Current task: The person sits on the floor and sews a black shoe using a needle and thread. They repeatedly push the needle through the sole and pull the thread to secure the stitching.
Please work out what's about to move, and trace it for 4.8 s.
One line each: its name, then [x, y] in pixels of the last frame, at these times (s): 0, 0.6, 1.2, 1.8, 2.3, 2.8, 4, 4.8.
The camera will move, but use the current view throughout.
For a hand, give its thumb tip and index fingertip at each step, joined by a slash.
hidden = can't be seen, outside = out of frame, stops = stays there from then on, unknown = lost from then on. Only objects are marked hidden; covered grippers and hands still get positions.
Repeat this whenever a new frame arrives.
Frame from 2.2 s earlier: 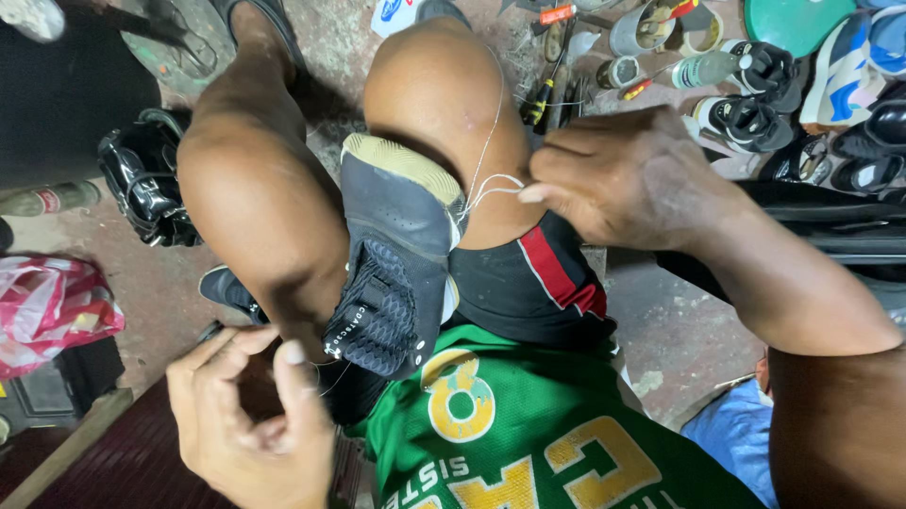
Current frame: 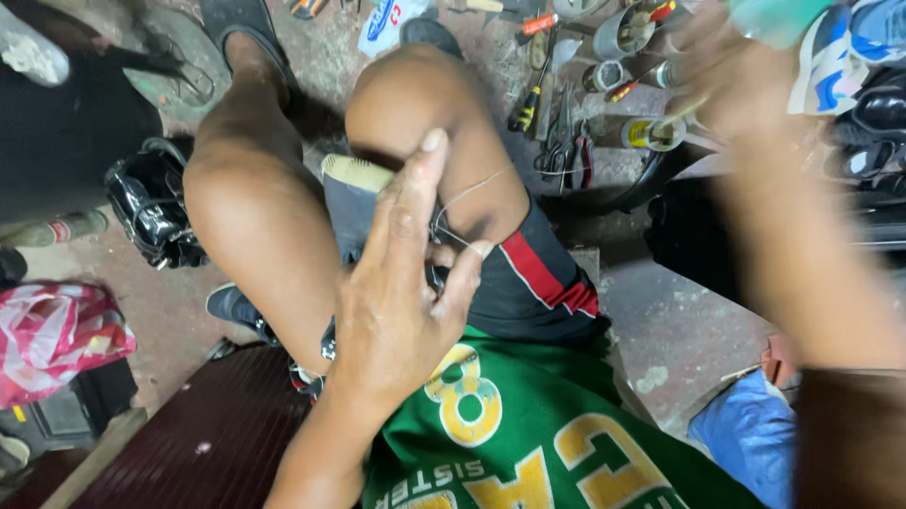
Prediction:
black sneaker with tan toe sole: [362, 219] [343, 229] [382, 265] [363, 277] [373, 269] [372, 257] [369, 254] [377, 258]
wooden-handled sewing awl: [685, 105] [551, 214] [506, 213] [456, 221] [461, 209] [457, 220] [441, 211] [437, 233]
white sewing thread: [467, 205] [441, 221] [469, 207] [449, 197] [341, 382] [323, 385] [431, 209] [434, 183]
left hand: [479, 246]/[426, 143] [466, 248]/[389, 141] [323, 368]/[281, 302] [327, 370]/[329, 415] [323, 435]/[307, 431] [387, 332]/[390, 313] [376, 330]/[375, 318] [380, 333]/[385, 330]
right hand: [643, 42]/[633, 47] [553, 195]/[554, 171] [467, 241]/[465, 163] [399, 256]/[402, 178] [417, 247]/[433, 175] [405, 255]/[416, 177] [394, 264]/[408, 184] [391, 247]/[402, 242]

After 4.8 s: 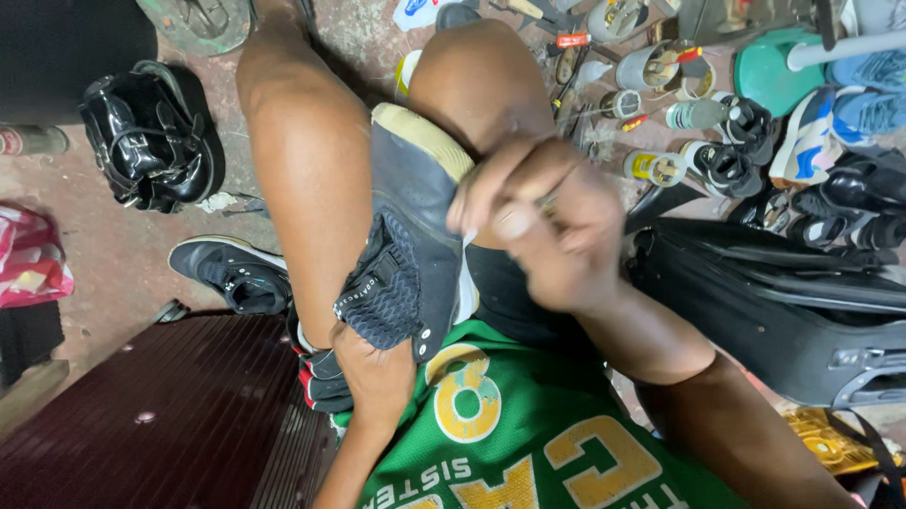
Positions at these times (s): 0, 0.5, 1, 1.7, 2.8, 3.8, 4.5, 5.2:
wooden-handled sewing awl: [546, 206] [484, 194] [462, 150] [615, 112] [513, 181] [496, 176] hidden hidden
white sewing thread: [500, 164] [520, 138] [511, 127] [499, 112] [485, 94] stops
left hand: [401, 312]/[407, 309] [402, 331]/[398, 335] [394, 326]/[393, 329] [344, 331]/[352, 248] [319, 278]/[352, 209] [314, 278]/[381, 214] [365, 321]/[398, 262] [380, 306]/[406, 248]
right hand: [494, 212]/[502, 210] [441, 172]/[456, 185] [411, 126]/[436, 142] [640, 52]/[581, 65] [512, 188]/[482, 163] [526, 184]/[475, 163] [530, 197]/[478, 160] [460, 176]/[450, 161]

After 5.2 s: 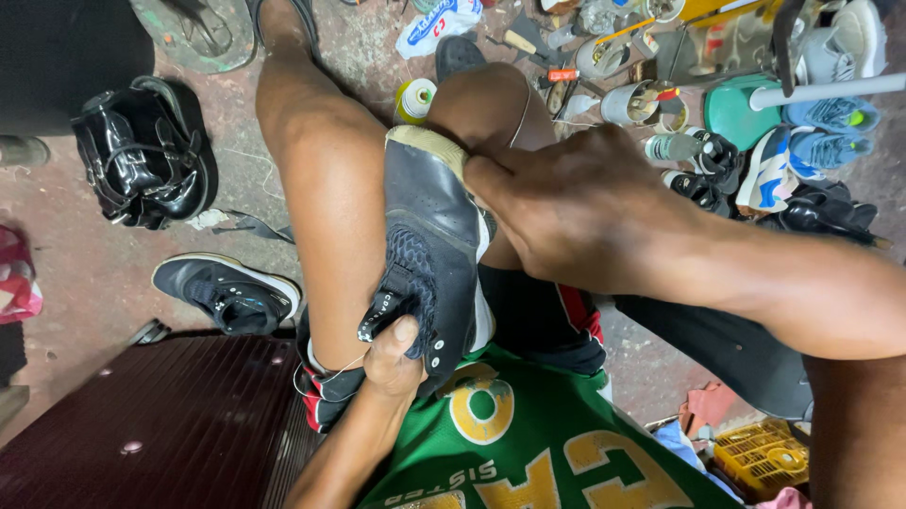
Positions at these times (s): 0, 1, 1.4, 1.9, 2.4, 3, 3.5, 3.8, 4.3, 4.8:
black sneaker with tan toe sole: [429, 254] [495, 233] [490, 246] [480, 257] [479, 254] [465, 247] [453, 242] [449, 243] [447, 235] [448, 243]
wooden-handled sewing awl: hidden [619, 215] [627, 237] [598, 249] [608, 252] [600, 231] hidden hidden hidden hidden
white sewing thread: [521, 120] [367, 371] [371, 424] [372, 366] [369, 347] [475, 236] [552, 156] [549, 155] [549, 152] [543, 150]
left hand: [406, 327]/[426, 269] [406, 368]/[374, 345] [327, 435]/[329, 421] [452, 340]/[467, 315] [466, 300]/[479, 274] unknown
right hand: [507, 204]/[498, 190] [589, 212]/[597, 211] [594, 233]/[590, 227] [598, 253]/[592, 238] [622, 257]/[619, 246] [613, 239]/[620, 235] [620, 225]/[620, 231] [621, 228]/[617, 230] [621, 225]/[615, 234] [600, 246]/[595, 228]

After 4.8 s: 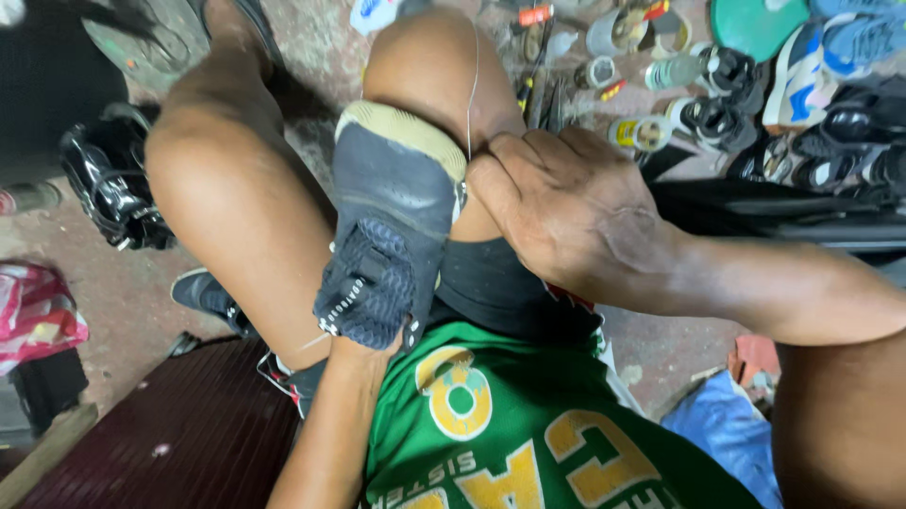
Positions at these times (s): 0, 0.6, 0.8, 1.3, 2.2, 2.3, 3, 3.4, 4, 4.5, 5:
black sneaker with tan toe sole: [392, 223] [393, 228] [391, 229] [393, 158] [393, 158] [393, 158] [319, 185] [297, 172] [336, 162] [409, 219] [383, 233]
wooden-handled sewing awl: hidden hidden hidden [615, 156] [507, 156] [537, 176] [754, 17] [705, 50] [619, 110] [538, 166] [484, 165]
white sewing thread: [471, 106] [483, 172] [483, 170] [491, 179] [448, 188] [469, 195] [493, 174] [463, 171] [448, 187] [485, 170] [454, 158]
left hand: [371, 249]/[389, 230] [363, 246]/[383, 226] [356, 255]/[377, 234] [288, 349]/[281, 330] [434, 211]/[412, 174] [443, 224]/[431, 161] [462, 246]/[385, 106] [439, 232]/[360, 58] [466, 207]/[371, 13] [318, 336]/[295, 277] [298, 340]/[304, 382]
right hand: [505, 204]/[490, 186] [506, 177]/[549, 161] [502, 171]/[586, 135] [549, 165]/[616, 146] [492, 218]/[484, 149] [502, 210]/[504, 186] outside outside [521, 164]/[499, 124] [488, 209]/[471, 116] [416, 209]/[427, 110]

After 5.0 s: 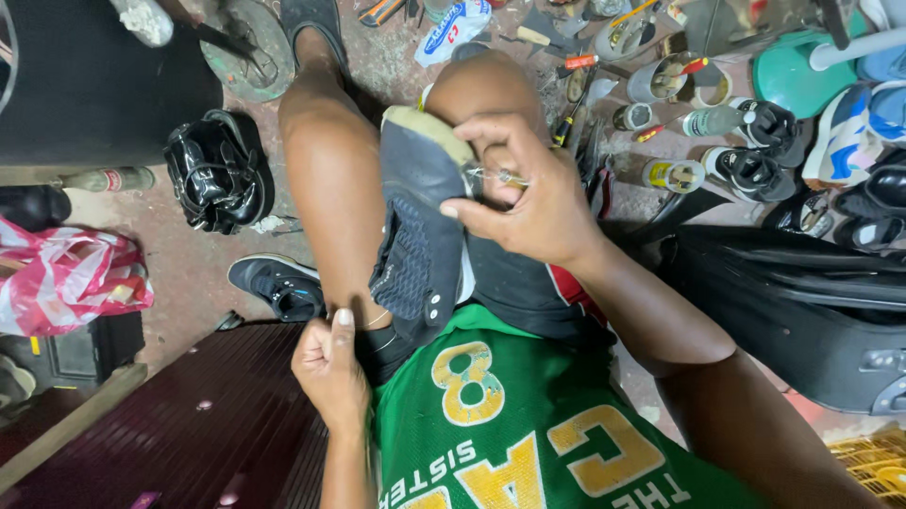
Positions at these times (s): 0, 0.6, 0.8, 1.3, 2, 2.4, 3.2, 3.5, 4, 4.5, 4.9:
black sneaker with tan toe sole: [423, 223] [405, 228] [410, 224] [412, 226] [410, 225] [408, 224] [417, 229] [415, 224] stops
wooden-handled sewing awl: [510, 178] [499, 176] [504, 176] [507, 180] [508, 183] [502, 185] [499, 177] [504, 179] [496, 186] [485, 189] [488, 188]
white sewing thread: [488, 174] [502, 164] [512, 166] [518, 167] [516, 170] [502, 175] [386, 360] [374, 355] [479, 171] [473, 183] [474, 182]
left hand: [339, 314]/[339, 351] [373, 317]/[362, 341] [385, 340]/[363, 314] [340, 343]/[349, 343] [353, 329]/[352, 328] [303, 339]/[325, 352] [353, 415]/[360, 440] [336, 414]/[312, 403] [413, 296]/[420, 282] [409, 288]/[415, 290] [408, 289]/[413, 306]
right hand: [451, 208]/[469, 131] [444, 203]/[468, 142] [447, 202]/[472, 142] [450, 204]/[475, 145] [450, 203]/[474, 141] [444, 207]/[469, 141] [445, 210]/[470, 141] [452, 210]/[479, 140] [442, 214]/[463, 139] [433, 216]/[451, 146] [437, 222]/[453, 143]

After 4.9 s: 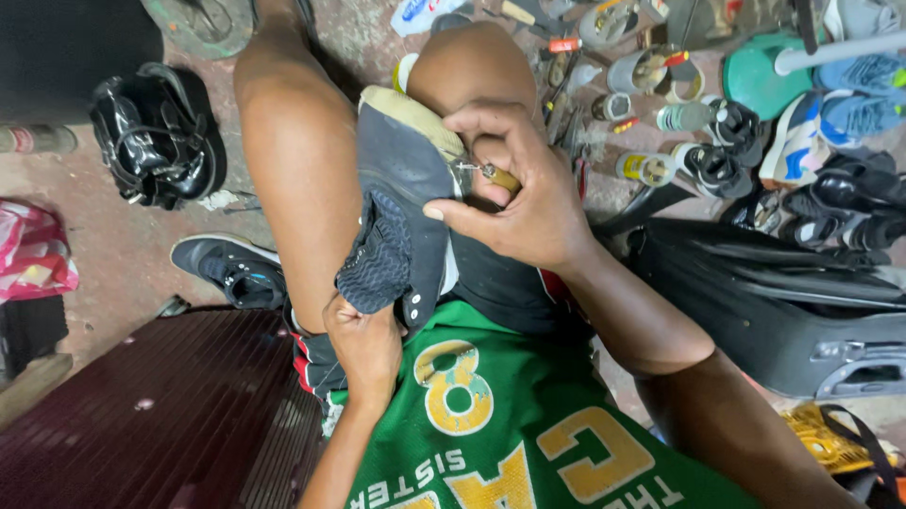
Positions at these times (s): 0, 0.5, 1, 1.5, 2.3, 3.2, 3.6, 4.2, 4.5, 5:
black sneaker with tan toe sole: [403, 205] [401, 205] [401, 205] [405, 203] [392, 193] [403, 208] [406, 207] [429, 281] [452, 248] [438, 233]
wooden-handled sewing awl: [495, 174] [502, 177] [515, 190] [559, 154] [453, 143] [566, 62] [427, 305] [509, 283] [546, 273] [604, 258]
white sewing thread: [467, 165] [462, 166] [477, 188] [513, 156] hidden [508, 103] [555, 198] stops
left hand: [390, 280]/[396, 299] [389, 285]/[396, 284] [392, 277]/[383, 260] [397, 275]/[407, 272] [408, 269]/[409, 280] [336, 298]/[373, 231] [272, 301]/[369, 229] [402, 415]/[420, 327] [313, 269]/[419, 258] [339, 221]/[373, 182]
right hand: [435, 210]/[459, 120] [451, 226]/[474, 98] [469, 205]/[485, 165] [577, 140]/[557, 156] [408, 119]/[443, 148] [576, 37]/[551, 56] [423, 344]/[420, 276] [430, 404]/[428, 390] [434, 365]/[429, 346] [572, 240]/[562, 213]

